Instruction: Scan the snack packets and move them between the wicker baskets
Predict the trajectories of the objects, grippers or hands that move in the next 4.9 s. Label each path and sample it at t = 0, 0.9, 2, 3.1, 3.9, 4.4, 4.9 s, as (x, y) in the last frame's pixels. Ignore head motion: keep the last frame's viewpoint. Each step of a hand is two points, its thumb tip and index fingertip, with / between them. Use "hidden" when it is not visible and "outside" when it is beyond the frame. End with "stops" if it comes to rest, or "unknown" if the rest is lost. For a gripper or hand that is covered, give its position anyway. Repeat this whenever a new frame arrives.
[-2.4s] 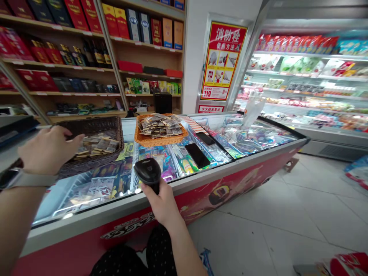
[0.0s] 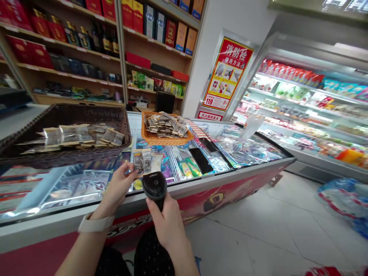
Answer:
black handheld barcode scanner: (155, 187) (153, 185) (190, 178) (163, 182) (156, 190) (151, 190) (151, 189)
clear snack packet: (141, 161) (123, 148) hidden hidden hidden hidden hidden
clear snack packet: hidden hidden hidden (143, 152) (135, 159) stops
left hand: (141, 171)/(131, 173) (118, 156)/(121, 150) unknown
right hand: (148, 201)/(149, 193) (147, 198)/(143, 195) (187, 186)/(182, 181) (158, 195)/(155, 185) (149, 205)/(149, 196) (144, 203)/(143, 195) (144, 203)/(143, 194)

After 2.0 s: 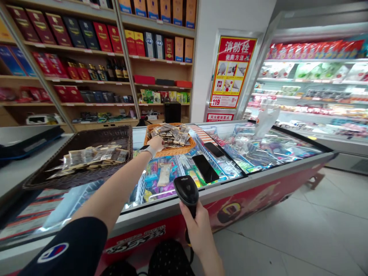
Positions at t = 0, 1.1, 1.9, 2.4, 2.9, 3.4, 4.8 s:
black handheld barcode scanner: (187, 192) (156, 199) (152, 206) (148, 206) (148, 205) (143, 207) (178, 191)
clear snack packet: hidden (143, 166) (135, 175) (138, 176) (137, 177) (92, 144) hidden
right hand: (182, 201)/(179, 195) (149, 213)/(150, 202) (143, 223)/(146, 212) (139, 221)/(142, 210) (139, 221)/(142, 210) (133, 224)/(133, 222) (174, 202)/(171, 197)

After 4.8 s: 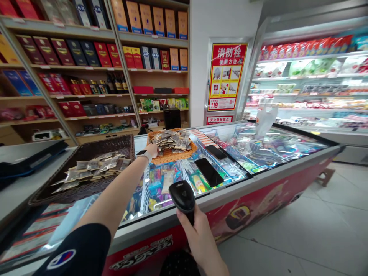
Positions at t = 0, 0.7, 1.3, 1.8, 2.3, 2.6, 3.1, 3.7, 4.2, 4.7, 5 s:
black handheld barcode scanner: (183, 197) (186, 198) (182, 201) (161, 209) (154, 217) (154, 217) (147, 215) (148, 218) (168, 206) (191, 197) (190, 198)
clear snack packet: hidden (159, 142) (160, 149) (146, 177) (146, 184) (146, 184) (124, 172) (89, 163) hidden hidden hidden
left hand: (161, 154)/(160, 153) (158, 146)/(158, 146) (163, 148)/(157, 147) (148, 181)/(146, 175) (146, 188)/(144, 183) (145, 189)/(144, 183) (122, 178)/(117, 171) (93, 160)/(82, 160) (151, 148)/(150, 147) (159, 147)/(157, 147) (158, 144)/(159, 142)
right hand: (179, 209)/(176, 204) (182, 210)/(178, 205) (178, 215)/(175, 207) (155, 224)/(155, 215) (147, 233)/(150, 223) (148, 233)/(151, 222) (139, 233)/(140, 222) (141, 238)/(139, 228) (162, 223)/(159, 212) (188, 210)/(184, 203) (187, 210)/(183, 202)

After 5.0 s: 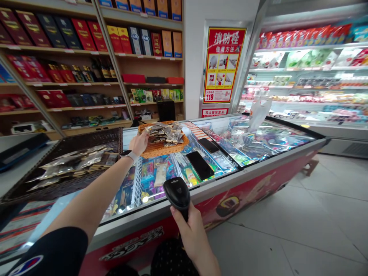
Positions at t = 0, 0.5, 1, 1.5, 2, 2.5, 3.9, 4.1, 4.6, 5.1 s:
black handheld barcode scanner: (178, 194) (169, 197) (155, 204) (140, 212) (139, 212) (138, 210) (194, 187) (187, 188) (159, 205) (156, 205)
clear snack packet: (151, 131) (141, 143) (124, 169) (125, 183) (125, 183) hidden hidden hidden hidden hidden
clear snack packet: hidden hidden hidden hidden hidden hidden (175, 133) (167, 132) (143, 173) (145, 175)
left hand: (147, 138)/(148, 136) (134, 144)/(129, 150) (133, 175)/(128, 172) (126, 184)/(128, 184) (129, 184)/(128, 183) unknown
right hand: (173, 206)/(170, 197) (162, 212)/(161, 205) (147, 219)/(148, 210) (133, 228)/(136, 217) (131, 229)/(135, 217) (128, 229)/(131, 217) (190, 197)/(187, 197) (182, 200)/(179, 192) (153, 219)/(154, 207) (149, 221)/(151, 210)

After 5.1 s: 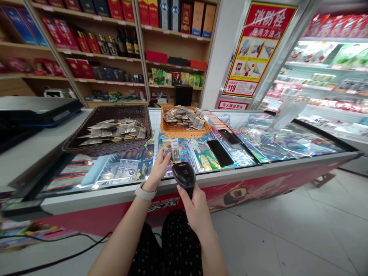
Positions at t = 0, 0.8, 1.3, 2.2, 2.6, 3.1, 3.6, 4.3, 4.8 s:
black handheld barcode scanner: (184, 176) (185, 173) (148, 173) (214, 167) (214, 165) (178, 173) (175, 174) (163, 168) (145, 161)
clear snack packet: (171, 150) (160, 131) (126, 123) hidden hidden hidden hidden hidden hidden
clear snack packet: hidden hidden hidden (199, 122) (197, 117) (165, 149) (163, 151) (125, 132) (98, 124)
left hand: (171, 152)/(171, 148) (161, 136)/(158, 129) (127, 123)/(120, 123) (201, 124)/(196, 123) (197, 118)/(194, 119) (166, 153)/(162, 152) (165, 155)/(161, 152) (122, 137)/(120, 131) (105, 126)/(95, 122)
right hand: (179, 186)/(178, 179) (180, 184)/(176, 177) (143, 190)/(140, 183) (212, 176)/(206, 167) (211, 172)/(206, 165) (175, 184)/(173, 175) (172, 183)/(171, 174) (160, 180)/(159, 174) (143, 176)/(142, 172)

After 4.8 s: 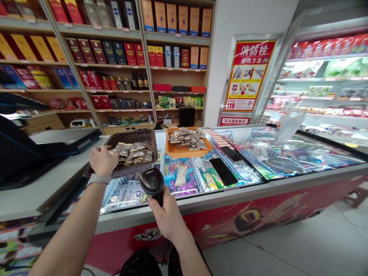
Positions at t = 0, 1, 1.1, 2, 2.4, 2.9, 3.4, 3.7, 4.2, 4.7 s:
black handheld barcode scanner: (152, 183) (208, 177) (208, 178) (185, 188) (181, 197) (178, 202) (179, 202) (180, 199) (180, 188) (174, 173)
clear snack packet: hidden (194, 135) (195, 136) (164, 168) (167, 174) (168, 175) (168, 176) (167, 175) (151, 167) (130, 147)
left hand: (120, 152)/(113, 149) (200, 143)/(195, 144) (201, 144)/(196, 143) (168, 175)/(162, 168) (166, 179)/(161, 178) (166, 180)/(159, 179) (166, 180)/(160, 179) (165, 180)/(158, 178) (147, 170)/(144, 169) (128, 149)/(125, 147)
right hand: (150, 198)/(150, 194) (206, 186)/(203, 178) (206, 187)/(203, 179) (183, 200)/(180, 192) (176, 209)/(176, 201) (173, 213)/(175, 204) (174, 212)/(175, 205) (175, 208)/(177, 204) (176, 198)/(178, 198) (168, 183)/(170, 180)

